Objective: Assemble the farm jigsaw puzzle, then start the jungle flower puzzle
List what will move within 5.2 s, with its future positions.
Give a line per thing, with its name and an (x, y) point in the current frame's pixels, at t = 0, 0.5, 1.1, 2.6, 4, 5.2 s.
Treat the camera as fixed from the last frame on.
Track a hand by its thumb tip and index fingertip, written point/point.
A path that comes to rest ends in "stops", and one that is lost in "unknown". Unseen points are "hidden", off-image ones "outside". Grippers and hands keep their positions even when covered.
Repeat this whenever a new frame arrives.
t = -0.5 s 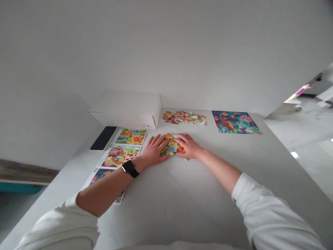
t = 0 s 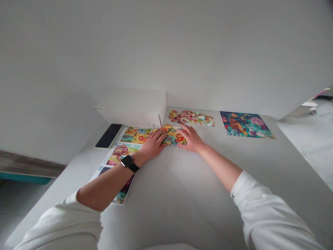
dark blue jungle flower puzzle: (246, 125) (246, 125) (246, 125) (239, 143) (198, 180) (197, 182)
left hand: (166, 144)/(168, 134) (169, 142)/(169, 131) (170, 141)/(170, 130) (222, 157)/(227, 150) (165, 178)/(168, 170) (189, 157)/(183, 157)
right hand: (177, 146)/(176, 131) (181, 145)/(181, 132) (185, 145)/(183, 134) (227, 155)/(234, 145) (226, 171)/(225, 165) (210, 151)/(219, 162)

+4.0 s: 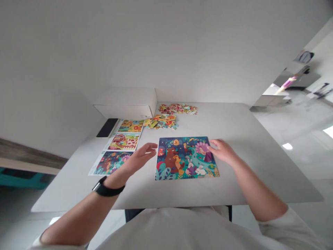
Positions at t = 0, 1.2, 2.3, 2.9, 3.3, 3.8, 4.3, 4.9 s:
left hand: (156, 151)/(159, 147) (176, 138)/(171, 140) (176, 134)/(170, 139) (178, 141)/(176, 140) (178, 159)/(183, 145) (195, 181)/(200, 170) (196, 175)/(200, 168) (190, 167)/(187, 162)
right hand: (207, 146)/(206, 142) (192, 131)/(200, 139) (180, 146)/(180, 144) (186, 145)/(186, 141) (203, 150)/(203, 146) (201, 147)/(206, 148) (202, 148)/(205, 150) (200, 143)/(201, 141)

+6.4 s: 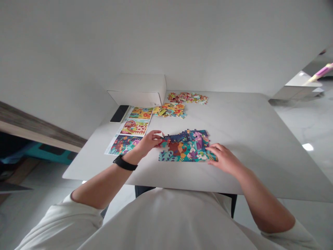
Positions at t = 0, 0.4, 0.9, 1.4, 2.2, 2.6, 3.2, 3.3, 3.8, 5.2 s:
left hand: (165, 140)/(162, 133) (173, 144)/(174, 139) (174, 160)/(176, 153) (165, 148)/(168, 148) (167, 159)/(170, 151) (163, 158)/(167, 151) (157, 155)/(160, 150) (158, 152)/(163, 149) (169, 144)/(171, 132) (174, 146)/(175, 141)
right hand: (210, 160)/(205, 150) (210, 159)/(206, 152) (210, 147)/(205, 144) (193, 161)/(190, 152) (191, 153)/(190, 150) (197, 145)/(192, 142) (183, 139)/(180, 132) (178, 134)/(177, 127) (179, 127)/(180, 126) (196, 150)/(195, 137)

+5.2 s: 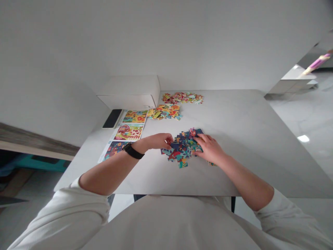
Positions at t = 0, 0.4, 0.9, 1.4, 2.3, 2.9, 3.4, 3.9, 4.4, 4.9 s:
dark blue jungle flower puzzle: (185, 146) (185, 145) (185, 150) (188, 151) (191, 152) (185, 152) (188, 152) (192, 149) stops
left hand: (171, 150)/(171, 144) (166, 139)/(165, 135) (179, 163)/(178, 147) (177, 159)/(179, 146) (181, 147)/(179, 144) (173, 164)/(179, 153) (172, 155)/(175, 143) (180, 166)/(185, 149) (175, 157)/(182, 148) (182, 156)/(186, 143)
right hand: (193, 152)/(192, 139) (198, 146)/(195, 135) (182, 140)/(177, 134) (184, 142)/(186, 140) (184, 128)/(184, 127) (185, 168)/(179, 151) (196, 152)/(194, 146) (205, 154)/(201, 143) (199, 142)/(194, 136) (197, 145)/(193, 140)

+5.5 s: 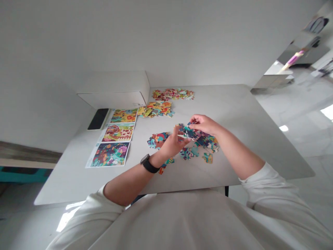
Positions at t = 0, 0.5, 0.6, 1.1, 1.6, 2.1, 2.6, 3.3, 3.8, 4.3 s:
left hand: (189, 140)/(183, 129) (184, 135)/(181, 136) (183, 134)/(179, 137) (181, 136)/(178, 140) (168, 142)/(168, 135) (165, 148)/(168, 136) (164, 160)/(166, 147) (160, 164)/(163, 159) (159, 155)/(159, 152) (171, 143)/(172, 138)
right hand: (187, 127)/(190, 124) (188, 126)/(191, 122) (189, 126)/(192, 122) (191, 128)/(194, 126) (205, 129)/(205, 125) (198, 142)/(194, 131) (198, 134)/(198, 130) (204, 144)/(202, 139) (203, 128)/(202, 127) (192, 139)/(189, 137)

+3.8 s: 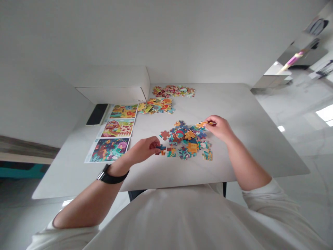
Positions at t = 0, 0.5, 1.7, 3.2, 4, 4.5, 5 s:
dark blue jungle flower puzzle: (186, 141) (185, 141) (186, 139) (190, 137) (187, 140) (194, 123) (195, 110)
left hand: (160, 151)/(159, 149) (171, 139)/(173, 135) (176, 154)/(178, 146) (184, 153)/(181, 132) (183, 160)/(181, 135) (192, 135)/(191, 118) (194, 120)/(193, 104)
right hand: (204, 125)/(203, 124) (192, 136)/(189, 134) (194, 150)/(194, 145) (197, 137)/(196, 124) (189, 160)/(188, 136) (194, 137)/(194, 119) (197, 122)/(196, 107)

